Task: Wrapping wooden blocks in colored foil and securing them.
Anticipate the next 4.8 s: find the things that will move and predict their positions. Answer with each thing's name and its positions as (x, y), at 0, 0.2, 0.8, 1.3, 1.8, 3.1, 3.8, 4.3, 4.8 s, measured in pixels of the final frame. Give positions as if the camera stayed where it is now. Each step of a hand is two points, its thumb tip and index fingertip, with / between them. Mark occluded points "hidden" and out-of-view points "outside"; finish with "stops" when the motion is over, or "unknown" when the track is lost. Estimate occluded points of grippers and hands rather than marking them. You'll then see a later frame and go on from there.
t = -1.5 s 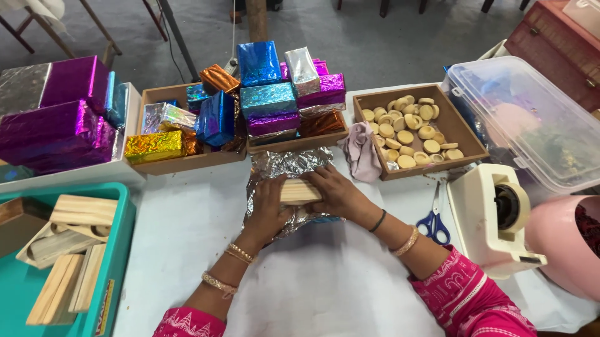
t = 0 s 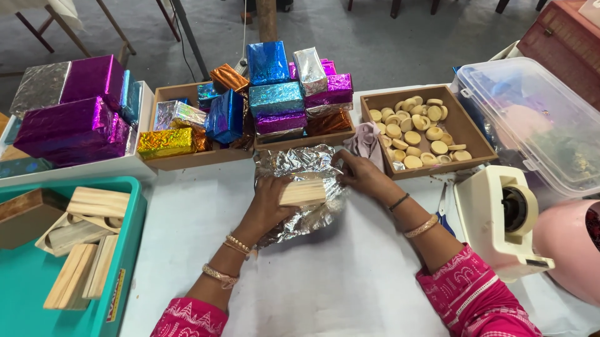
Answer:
blue and silver foil sheet: (300, 192) (298, 187) (300, 188) (300, 190) (301, 192) (298, 185) (300, 189) (296, 202) (296, 204)
left hand: (297, 210)/(289, 179) (295, 209)/(288, 178) (311, 225)/(320, 215) (317, 241)/(321, 233) (325, 250)/(321, 239) (272, 184)/(251, 156) (266, 190)/(268, 177) (266, 205)/(272, 201) (288, 214)/(273, 205)
right hand: (337, 179)/(336, 163) (343, 176)/(337, 161) (345, 164)/(342, 156) (313, 204)/(305, 175) (314, 215)/(307, 183) (313, 208)/(306, 178) (316, 182)/(321, 150) (324, 199)/(316, 193) (325, 205)/(321, 201)

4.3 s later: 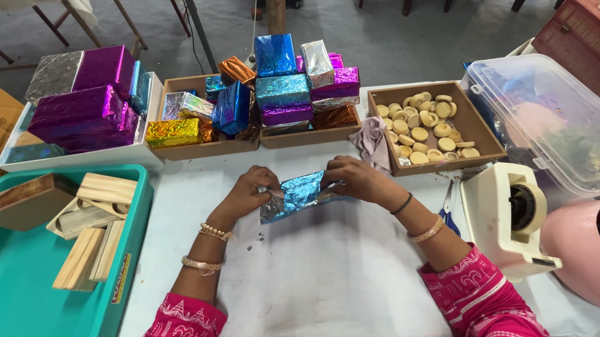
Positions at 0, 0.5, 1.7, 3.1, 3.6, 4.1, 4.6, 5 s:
left hand: (272, 196)/(278, 192) (294, 205)/(279, 196) (299, 206)/(300, 184) (290, 207)/(290, 178) (265, 178)/(264, 174) (263, 192)/(264, 178) (292, 197)/(292, 182) (292, 202)/(297, 191)
right hand: (330, 191)/(322, 185) (331, 198)/(326, 193) (344, 194)/(337, 193) (318, 198)/(303, 179) stops

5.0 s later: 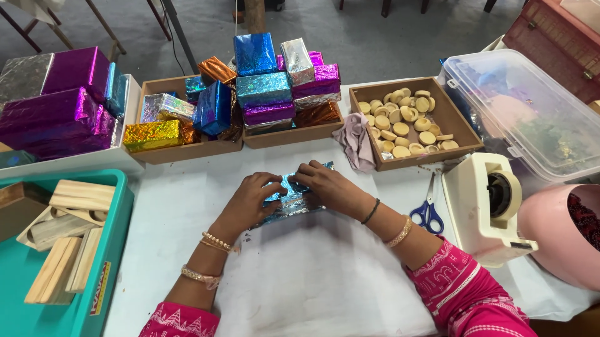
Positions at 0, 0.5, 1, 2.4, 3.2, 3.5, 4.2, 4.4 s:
blue and silver foil sheet: (292, 195) (294, 196) (292, 187) (283, 187) (288, 185) stops
left hand: (279, 204)/(283, 192) (278, 205)/(284, 193) (278, 204)/(284, 192) (254, 192)/(250, 188) (285, 203)/(293, 185) stops
right hand: (306, 199)/(289, 180) (310, 211)/(307, 195) (311, 207)/(308, 200) (305, 179)/(307, 172) (305, 178)/(307, 168) (317, 174)/(318, 163) (328, 153)/(327, 149) (309, 170)/(304, 165)

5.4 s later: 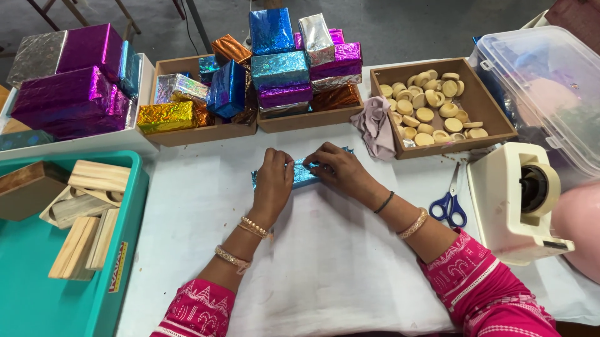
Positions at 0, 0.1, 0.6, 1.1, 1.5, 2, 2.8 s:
left hand: (292, 163)/(289, 163) (292, 164)/(289, 163) (284, 162)/(281, 159) (297, 180)/(303, 168) (301, 182)/(302, 163) (301, 180)/(298, 160) (300, 186)/(303, 170)
right hand: (313, 172)/(307, 164) (312, 171)/(306, 162) (315, 171)/(304, 163) (314, 172)/(301, 162) (314, 171)/(308, 160) (313, 171)/(307, 158) (329, 153)/(323, 141)

